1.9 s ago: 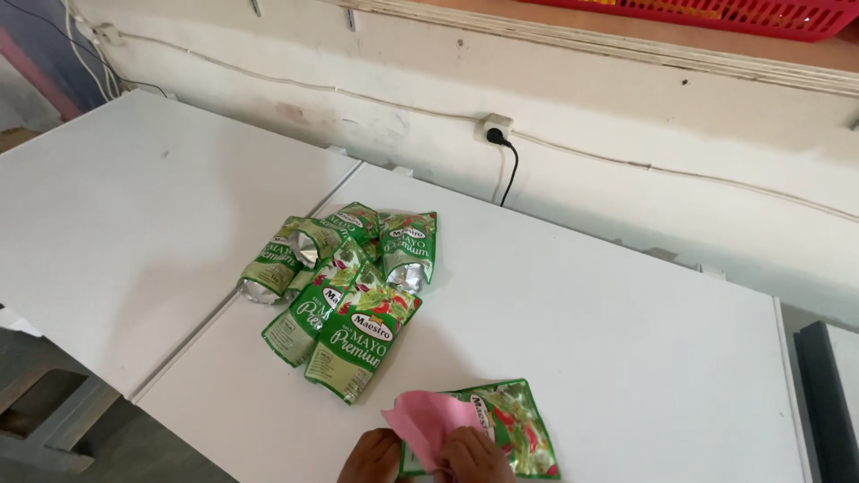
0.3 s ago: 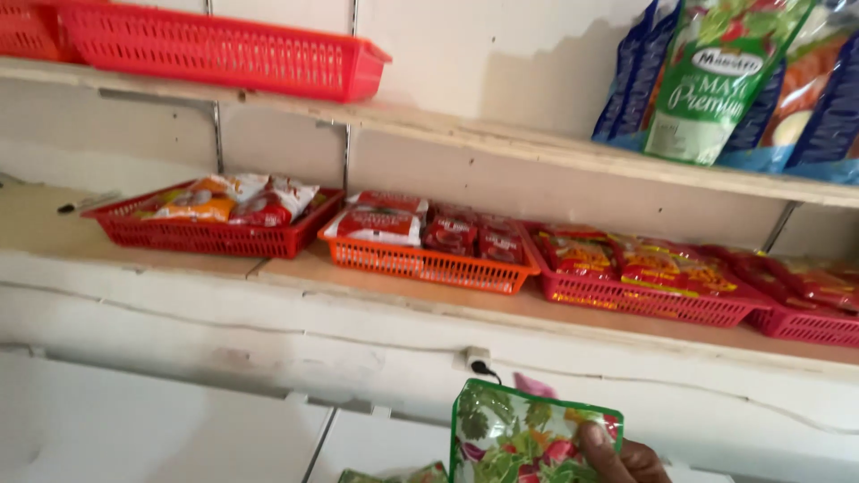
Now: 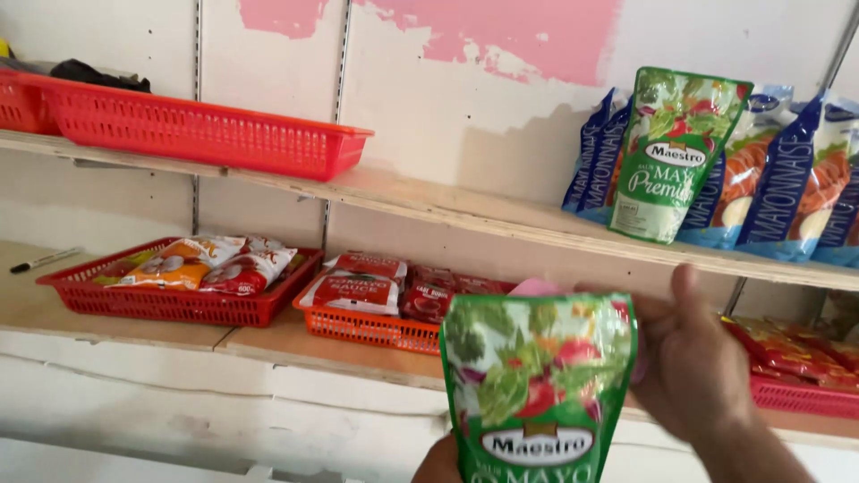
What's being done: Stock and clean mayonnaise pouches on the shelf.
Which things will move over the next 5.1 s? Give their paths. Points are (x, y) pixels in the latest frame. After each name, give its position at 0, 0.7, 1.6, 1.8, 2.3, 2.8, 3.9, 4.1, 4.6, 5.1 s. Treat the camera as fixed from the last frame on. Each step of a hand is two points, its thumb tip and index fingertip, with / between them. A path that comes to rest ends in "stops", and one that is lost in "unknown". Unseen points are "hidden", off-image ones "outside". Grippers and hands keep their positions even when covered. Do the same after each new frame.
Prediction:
green Maestro mayonnaise pouch: (536, 399) (585, 89) (558, 137) (550, 138) (632, 123) stops
green Maestro mayonnaise pouch: outside outside outside outside outside outside outside outside outside (626, 251)
pink cleaning cloth: (537, 288) (557, 246) (544, 248) (545, 249) (541, 249) outside outside outside outside (728, 272)
right hand: (659, 272)/(573, 297) (551, 201)/(567, 213) (542, 208)/(551, 221) (544, 208)/(553, 221) (540, 213)/(549, 213) outside outside outside outside (679, 87)/(672, 127)

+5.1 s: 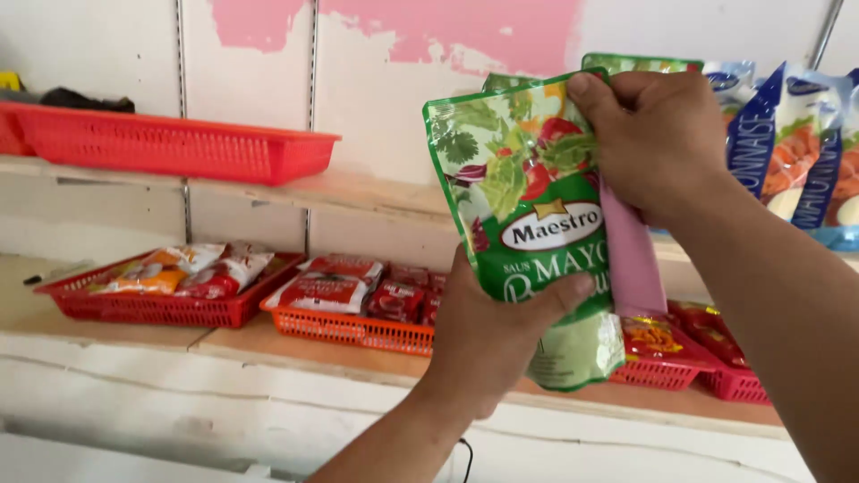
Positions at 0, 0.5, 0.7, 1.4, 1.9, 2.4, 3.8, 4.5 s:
green Maestro mayonnaise pouch: (537, 235) (486, 106) (516, 117) (524, 139) hidden hidden (519, 82) (519, 82)
green Maestro mayonnaise pouch: outside outside outside outside outside outside (489, 232) (516, 119)
pink cleaning cloth: (631, 255) (630, 292) (596, 291) (602, 300) (488, 438) outside (601, 279) (568, 280)
left hand: (590, 280)/(538, 238) (508, 99)/(471, 101) (524, 119)/(494, 109) (537, 193)/(486, 152) (475, 414)/(454, 428) outside (522, 238)/(491, 200) (507, 81)/(479, 87)
right hand: (570, 86)/(580, 123) (558, 207)/(570, 210) (547, 215)/(564, 220) (549, 222)/(567, 228) (472, 444)/(480, 445) outside (554, 116)/(590, 158) (529, 199)/(545, 205)

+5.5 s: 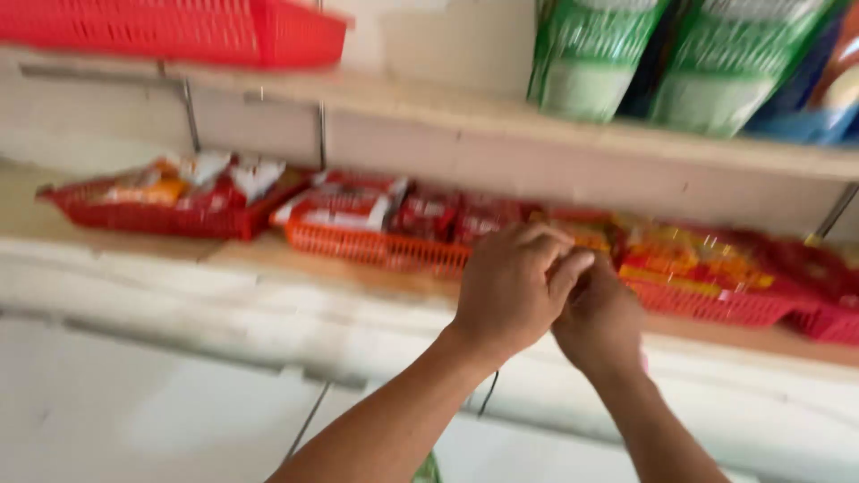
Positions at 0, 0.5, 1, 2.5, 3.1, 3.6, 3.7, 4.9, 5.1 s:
green Maestro mayonnaise pouch: hidden outside outside outside outside (508, 19) (504, 15) hidden hidden
pink cleaning cloth: (642, 362) outside outside (588, 248) (544, 199) (538, 193) (535, 189) outside outside
left hand: (579, 260)/(548, 258) outside outside (434, 32)/(402, 10) (497, 3)/outside (490, 48)/(459, 30) (487, 61)/(462, 34) outside outside
right hand: (545, 295)/(559, 279) outside outside (558, 96)/(566, 111) (481, 137)/(508, 118) (487, 128)/(518, 113) (488, 130)/(515, 113) outside/(352, 479) outside

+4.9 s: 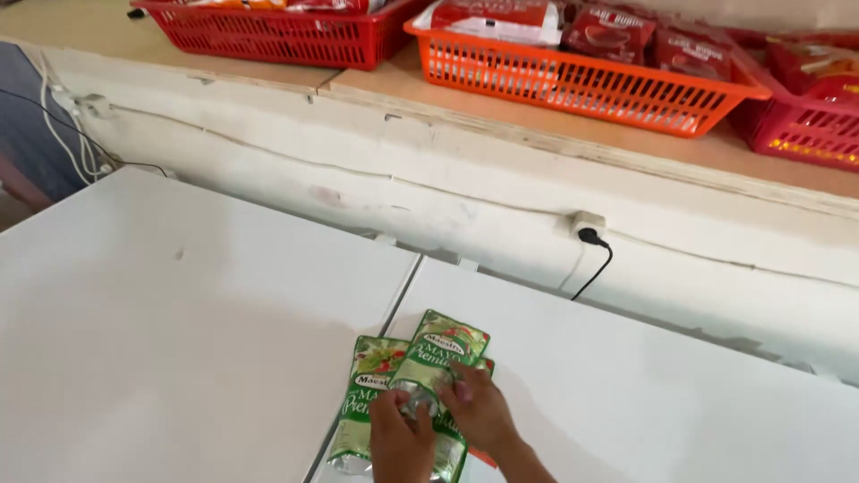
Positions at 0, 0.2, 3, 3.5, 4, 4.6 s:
green Maestro mayonnaise pouch: (438, 360) (441, 354) outside (616, 406) (612, 87) outside
pink cleaning cloth: (526, 390) (499, 423) hidden (628, 279) outside outside
left hand: (434, 403)/(413, 383) (427, 372)/(425, 394) unknown
right hand: (446, 379)/(460, 362) (444, 417)/(439, 412) (635, 441)/(602, 453) (721, 355)/(680, 338) outside outside

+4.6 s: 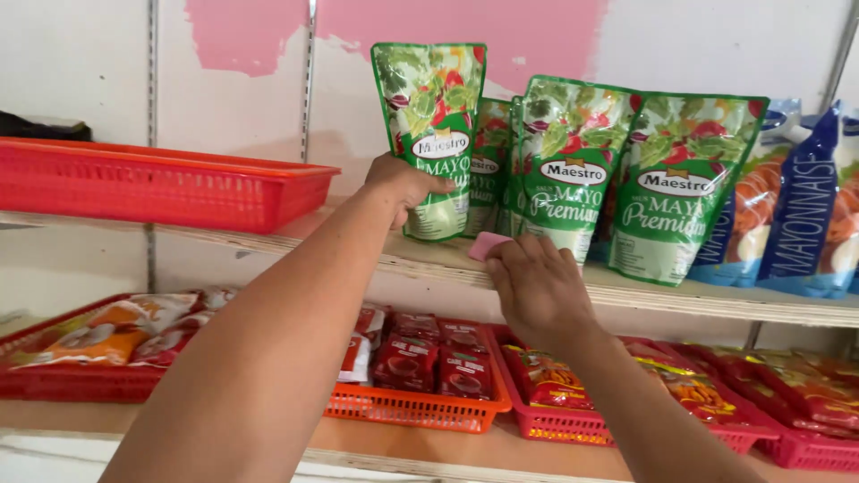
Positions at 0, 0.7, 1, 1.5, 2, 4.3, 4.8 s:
green Maestro mayonnaise pouch: (432, 141) (465, 162) (474, 158) stops
pink cleaning cloth: (489, 247) (479, 249) (481, 245) (482, 236) outside outside hidden
left hand: (453, 183)/(436, 173) (470, 232)/(411, 183) (477, 230)/(421, 184) (462, 306)/(434, 315) outside unknown
right hand: (494, 265)/(495, 262) (485, 266)/(489, 264) (488, 266)/(490, 263) (492, 262)/(495, 259) outside outside outside

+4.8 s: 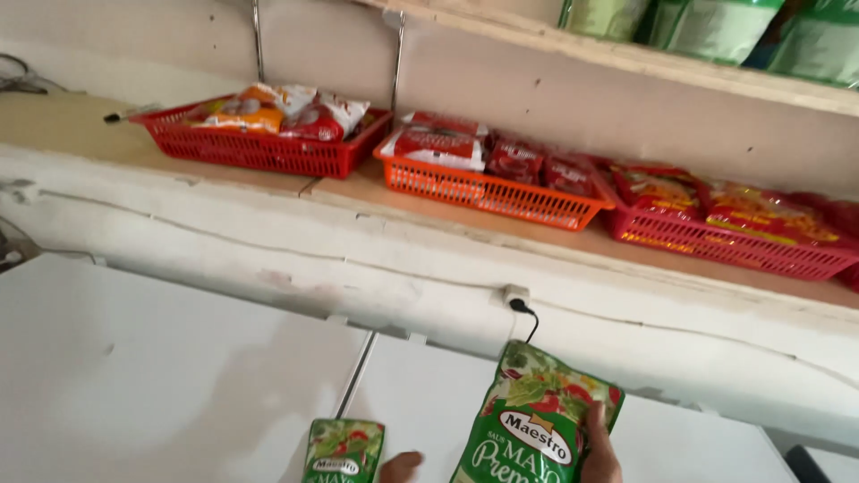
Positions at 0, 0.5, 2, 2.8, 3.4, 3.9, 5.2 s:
green Maestro mayonnaise pouch: (537, 429) hidden outside hidden hidden hidden hidden
green Maestro mayonnaise pouch: (341, 456) hidden hidden outside outside outside outside
pink cleaning cloth: hidden hidden (672, 71) (365, 457) outside (378, 449) outside
right hand: (593, 407)/(561, 391) (751, 99)/(665, 133) (661, 101)/(672, 95) (373, 477)/(378, 452) outside (380, 467)/(372, 457) outside

